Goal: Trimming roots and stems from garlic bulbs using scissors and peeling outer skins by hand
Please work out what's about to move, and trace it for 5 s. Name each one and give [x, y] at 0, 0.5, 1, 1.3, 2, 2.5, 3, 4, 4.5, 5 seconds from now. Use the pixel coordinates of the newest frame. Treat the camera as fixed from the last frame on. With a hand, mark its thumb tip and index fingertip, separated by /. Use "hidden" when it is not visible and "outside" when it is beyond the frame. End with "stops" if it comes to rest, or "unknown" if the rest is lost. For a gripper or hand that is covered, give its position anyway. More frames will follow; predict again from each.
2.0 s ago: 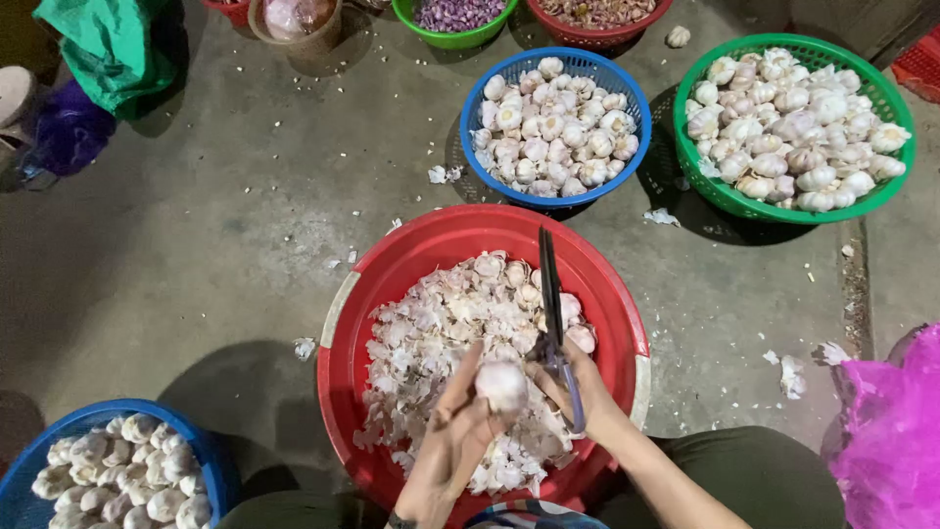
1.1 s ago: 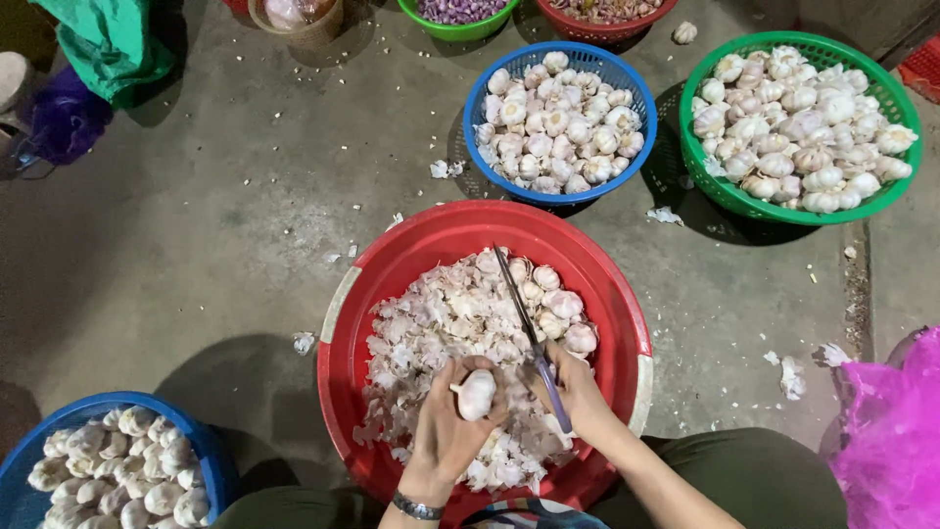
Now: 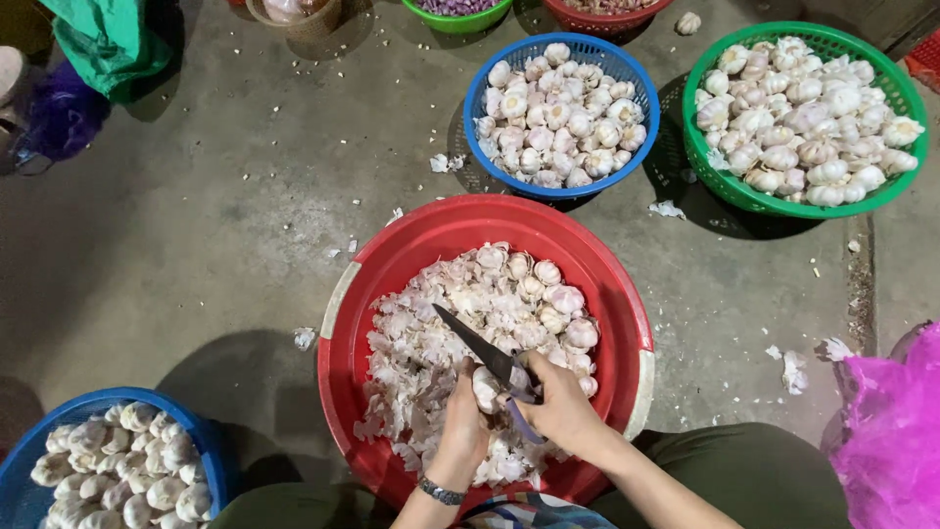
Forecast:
scissors with purple handles: [501, 370] [524, 352] [502, 355] [495, 391] [534, 344] [603, 307] [625, 327] [595, 320] [586, 325] [647, 294]
white garlic bulb: [488, 388] [487, 386] [478, 391] [415, 391] [218, 447] hidden hidden hidden hidden hidden
white garlic bulb: hidden hidden hidden hidden hidden hidden [511, 354] [543, 365] [543, 368] hidden
left hand: [473, 366]/[499, 370] [486, 363]/[505, 369] [486, 397]/[481, 365] [433, 399]/[408, 362] [238, 455]/[241, 443] [517, 356]/[516, 356] [519, 372]/[515, 327] [545, 391]/[539, 341] [531, 359]/[556, 349] [519, 372]/[515, 358]
right hand: [502, 399]/[507, 374] [515, 383]/[520, 365] [511, 384]/[511, 356] [493, 428]/[529, 393] [535, 380]/[569, 358] [605, 341]/[630, 325] [602, 346]/[623, 355] [560, 372]/[574, 358] [558, 369]/[576, 358] [611, 323]/[622, 315]

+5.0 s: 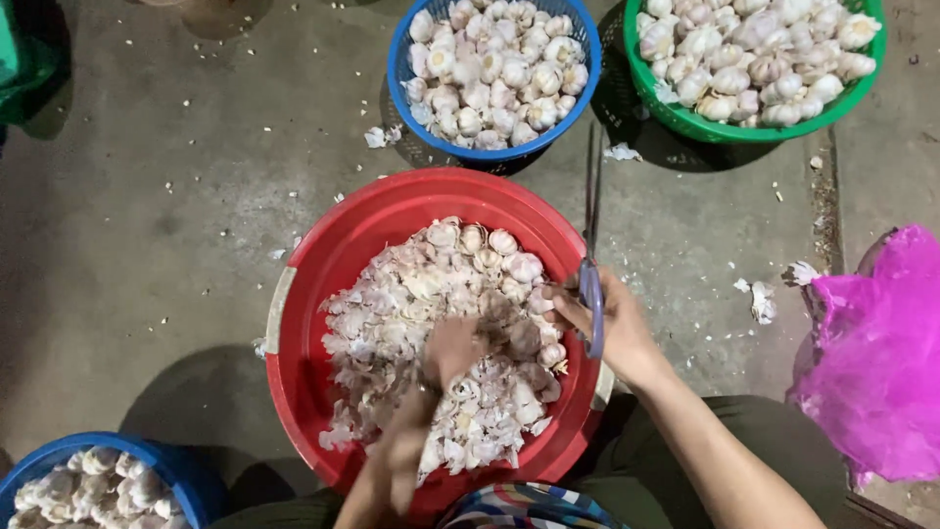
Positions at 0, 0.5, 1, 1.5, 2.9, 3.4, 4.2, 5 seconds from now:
scissors with purple handles: [589, 259] [529, 305] [524, 317] [513, 312] [655, 230] [710, 216] [675, 222] [694, 220]
white garlic bulb: hidden [458, 354] [487, 370] [491, 369] hidden hidden hidden hidden
left hand: [484, 347]/[480, 332] [422, 367]/[461, 323] [501, 396]/[494, 335] [506, 395]/[493, 341] [505, 324]/[488, 271] [520, 275]/[522, 258] [486, 283]/[498, 288] [508, 280]/[501, 246]
right hand: [554, 296]/[567, 284] [510, 347]/[523, 338] [496, 350]/[503, 345] [495, 353]/[497, 354] [598, 267]/[603, 262] [637, 249]/[643, 246] [612, 261]/[619, 258] [630, 249]/[631, 249]

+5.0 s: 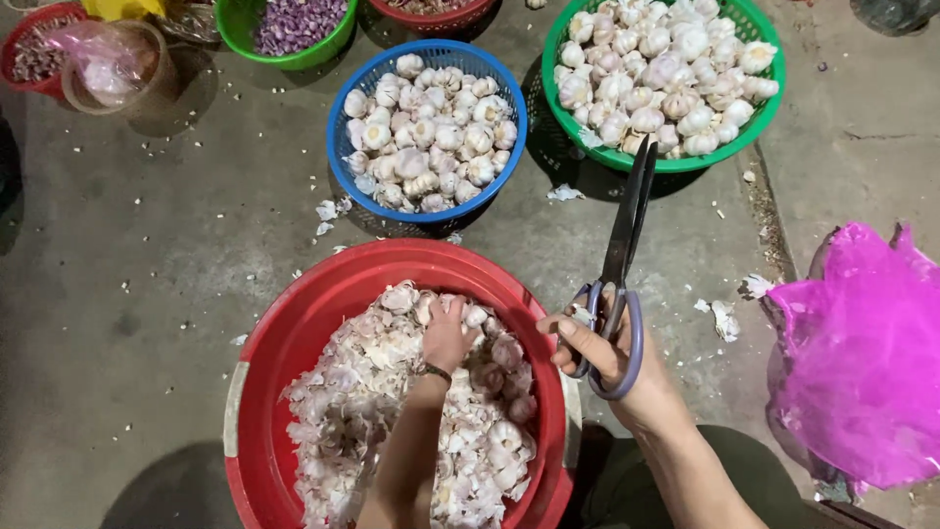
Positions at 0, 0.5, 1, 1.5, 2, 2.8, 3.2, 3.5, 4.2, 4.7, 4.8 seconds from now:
scissors with purple handles: [615, 276] [626, 279] [618, 278] [601, 287] [518, 317] [504, 332] [501, 342] [500, 346] [501, 335] [520, 331] [522, 330]
white garlic bulb: [446, 306] [422, 261] [397, 59] hidden hidden hidden hidden hidden hidden hidden hidden
white garlic bulb: hidden [472, 316] [472, 313] [472, 317] [477, 380] [471, 415] [459, 408] [461, 434] [458, 424] [444, 423] [441, 419]
left hand: [476, 332]/[464, 299] [444, 263]/[420, 237] [475, 316]/[468, 297] [471, 312]/[465, 296] [461, 377]/[473, 340] [442, 379]/[488, 359] [468, 415]/[461, 365] [472, 443]/[465, 402] [442, 395]/[449, 382] [445, 452]/[442, 419] [443, 453]/[439, 422]
right hand: [558, 314]/[565, 309] [564, 321]/[573, 313] [562, 318]/[569, 310] [550, 322]/[556, 314] [491, 364]/[508, 354] [487, 376]/[493, 368] [477, 408]/[476, 366] [496, 392]/[487, 364] [485, 416]/[477, 376] [477, 414]/[479, 379] [477, 413]/[477, 374]

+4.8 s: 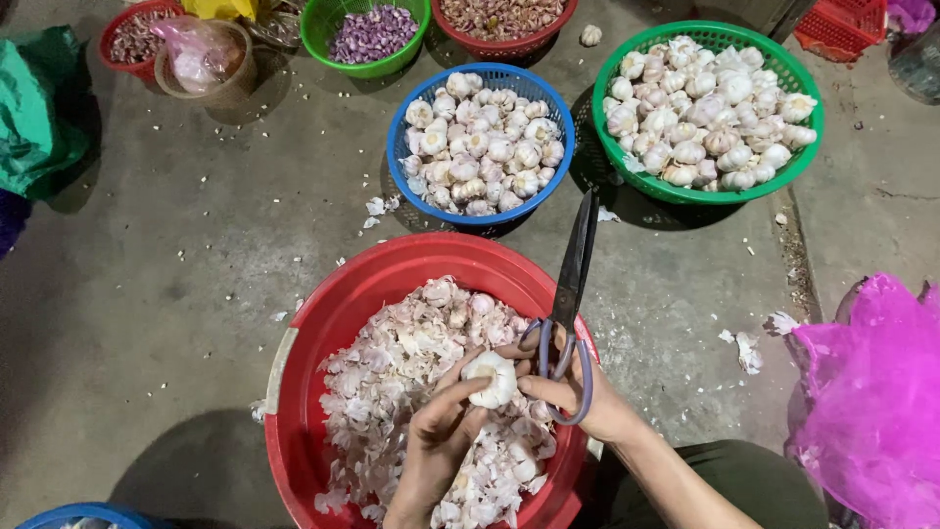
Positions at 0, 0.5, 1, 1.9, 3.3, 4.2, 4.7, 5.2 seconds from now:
scissors with purple handles: [566, 314] [557, 319] [555, 318] [623, 287] [539, 330] [506, 362] [512, 354] [504, 367]
white garlic bulb: [491, 379] [493, 383] [493, 389] [454, 176] hidden hidden hidden hidden
white garlic bulb: hidden hidden hidden hidden [496, 390] [490, 407] [476, 383] [450, 384]
left hand: [486, 414]/[486, 383] [490, 415]/[471, 356] [495, 418]/[474, 359] [433, 239]/[426, 226] [521, 427]/[498, 360] [462, 392]/[473, 382] [487, 400]/[467, 381] [437, 388]/[435, 361]
right hand: [519, 384]/[518, 351] [515, 386]/[518, 360] [519, 383]/[522, 359] [573, 331]/[581, 315] [514, 390]/[519, 369] [494, 399]/[500, 396] [494, 399]/[502, 385] [491, 399]/[496, 388]

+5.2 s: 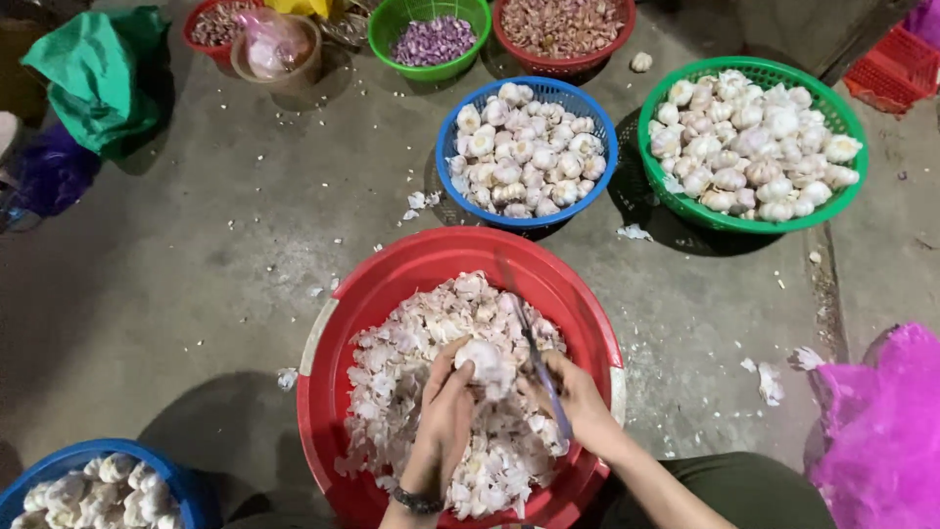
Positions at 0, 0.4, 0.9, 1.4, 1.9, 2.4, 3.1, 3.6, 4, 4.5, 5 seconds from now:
scissors with purple handles: [535, 356] [535, 346] [530, 360] [529, 361] [522, 359] [548, 346] [545, 359] [498, 398] [490, 416] [489, 410] [500, 407]
white garlic bulb: [482, 364] [499, 370] [495, 378] [489, 381] [506, 389] [506, 389] [505, 398] [416, 387] [399, 392] [413, 387] [423, 380]
left hand: [470, 366]/[469, 342] [489, 388]/[483, 346] [497, 390]/[482, 363] [470, 382]/[479, 362] [488, 383]/[492, 383] [486, 390]/[502, 366] [508, 412]/[495, 368] [388, 367]/[418, 360] [370, 377]/[402, 370] [382, 382]/[412, 367] [398, 371]/[419, 354]
right hand: [519, 384]/[524, 375] [517, 383]/[519, 367] [513, 387]/[529, 381] [513, 393]/[523, 396] [507, 391]/[520, 385] [523, 385]/[525, 380] [514, 392]/[525, 380] [507, 439]/[542, 406] [494, 453]/[532, 423] [494, 446]/[531, 418] [493, 442]/[533, 423]

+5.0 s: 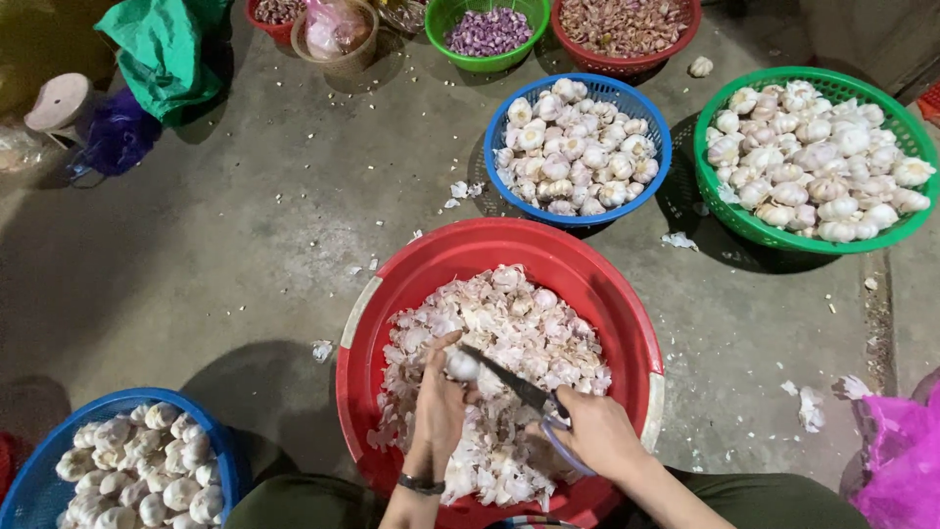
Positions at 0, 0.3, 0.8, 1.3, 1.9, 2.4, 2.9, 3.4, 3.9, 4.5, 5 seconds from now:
scissors with purple handles: [533, 398] [540, 388] [534, 378] [523, 387] [500, 391] [605, 327] [604, 342] [523, 359] [544, 334] [548, 337] [776, 284]
white garlic bulb: [461, 363] [465, 357] [471, 359] [465, 365] [333, 394] hidden hidden hidden hidden hidden hidden
white garlic bulb: hidden hidden hidden hidden hidden hidden hidden [492, 369] [509, 387] [497, 398] [530, 384]
left hand: [439, 352]/[459, 338] [446, 357]/[464, 347] [452, 372]/[452, 335] [476, 387]/[441, 337] [352, 408]/[328, 382] [453, 389]/[462, 370] [508, 354]/[524, 376] [492, 367]/[486, 348] [502, 411]/[503, 345] [492, 380]/[505, 376] [538, 388]/[524, 364]
right hand: [524, 432]/[565, 418] [534, 420]/[576, 409] [530, 414]/[565, 390] [521, 425]/[555, 386] [517, 418]/[533, 403] [582, 372]/[629, 363] [585, 377]/[624, 379] [503, 401]/[537, 387] [520, 369]/[528, 370] [530, 374]/[541, 367] [701, 305]/[711, 305]

